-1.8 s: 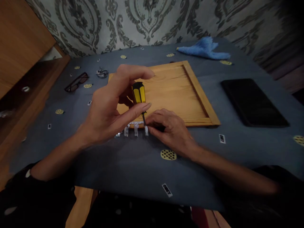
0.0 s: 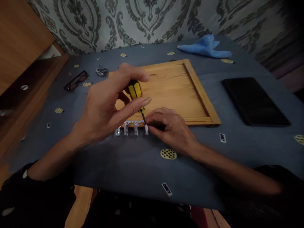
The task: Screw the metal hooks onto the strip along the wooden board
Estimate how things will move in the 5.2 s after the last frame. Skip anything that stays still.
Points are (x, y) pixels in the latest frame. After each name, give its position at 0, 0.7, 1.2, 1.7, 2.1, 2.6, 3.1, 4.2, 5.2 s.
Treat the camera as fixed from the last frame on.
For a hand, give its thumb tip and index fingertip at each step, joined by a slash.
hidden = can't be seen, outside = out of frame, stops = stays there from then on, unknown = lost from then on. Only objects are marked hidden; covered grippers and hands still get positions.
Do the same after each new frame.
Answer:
yellow and black screwdriver: (137, 97) (135, 98) (136, 99) (137, 99) (137, 98) (137, 105) (136, 103) (139, 106) (146, 103)
left hand: (153, 105)/(153, 86) (146, 102)/(155, 88) (144, 106)/(158, 87) (142, 105)/(161, 88) (140, 103)/(160, 87) (139, 110)/(168, 90) (148, 105)/(156, 87) (149, 109)/(158, 67) (146, 109)/(162, 83)

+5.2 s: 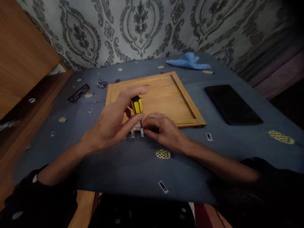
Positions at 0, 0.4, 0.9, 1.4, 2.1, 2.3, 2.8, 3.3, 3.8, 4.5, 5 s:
yellow and black screwdriver: (138, 110) (137, 109) (136, 110) (134, 108) (135, 109) (134, 108) stops

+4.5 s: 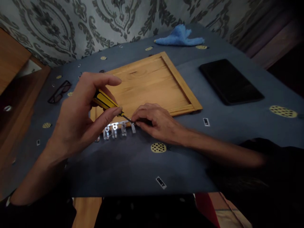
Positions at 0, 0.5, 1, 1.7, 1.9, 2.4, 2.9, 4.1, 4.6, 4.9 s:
left hand: (122, 111)/(123, 80) (120, 111)/(124, 81) (116, 113)/(127, 81) (117, 114)/(125, 78) (116, 114)/(126, 79) (123, 113)/(129, 91) (128, 118)/(131, 94) (127, 107)/(125, 86) (123, 105)/(123, 80) (126, 109)/(124, 79)
right hand: (137, 121)/(130, 123) (138, 121)/(131, 123) (138, 121)/(131, 123) (138, 121)/(131, 123) (138, 121)/(130, 123) (138, 121)/(131, 123) (137, 121)/(131, 123) (139, 120)/(130, 122) (139, 120)/(129, 118) (139, 120)/(130, 117)

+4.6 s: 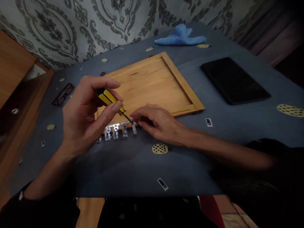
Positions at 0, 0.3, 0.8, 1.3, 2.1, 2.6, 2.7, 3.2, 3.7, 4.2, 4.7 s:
yellow and black screwdriver: (113, 102) (113, 104) (112, 104) (113, 105) (115, 107) (117, 108) (116, 107) (118, 107) (119, 108) (121, 110) (122, 111)
left hand: (123, 107)/(123, 83) (126, 111)/(123, 82) (130, 111)/(123, 83) (129, 112)/(124, 85) (125, 114)/(128, 95) (122, 117)/(129, 96) (121, 113)/(129, 95) (123, 111)/(128, 92) (125, 112)/(129, 94) (123, 113)/(130, 97) (124, 114)/(133, 97)
right hand: (140, 121)/(130, 119) (140, 121)/(131, 118) (141, 122)/(131, 118) (141, 122)/(131, 118) (139, 122)/(128, 123) (138, 122)/(130, 125) (138, 123)/(130, 126) (139, 123)/(131, 124) (137, 137)/(129, 124) (124, 137)/(132, 123) (124, 136)/(133, 125)

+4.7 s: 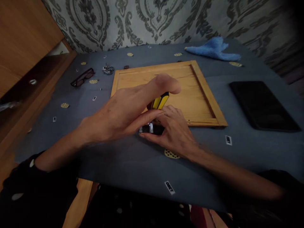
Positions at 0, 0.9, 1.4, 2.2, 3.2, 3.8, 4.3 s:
yellow and black screwdriver: (159, 105) (158, 104) (155, 100) (151, 99) (153, 96) (153, 96) (150, 96)
left hand: (159, 109)/(177, 94) (167, 110)/(178, 94) (158, 105)/(174, 90) (163, 105)/(172, 90) (157, 106)/(178, 78) (156, 110)/(182, 73) (152, 106)/(172, 81)
right hand: (138, 131)/(148, 123) (139, 132)/(146, 121) (140, 132)/(148, 125) (141, 135)/(145, 119) (149, 134)/(146, 122) stops

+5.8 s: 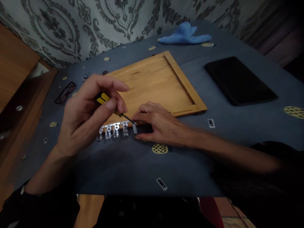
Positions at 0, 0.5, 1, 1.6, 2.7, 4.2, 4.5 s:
yellow and black screwdriver: (110, 104) (121, 107) (121, 110) (115, 110) (124, 107) (117, 105) (116, 108)
left hand: (121, 105)/(131, 88) (146, 78)/(148, 91) (127, 73)/(135, 76) (135, 97)/(127, 93) (135, 67)/(145, 73) (136, 90)/(132, 78) (133, 107)/(137, 75)

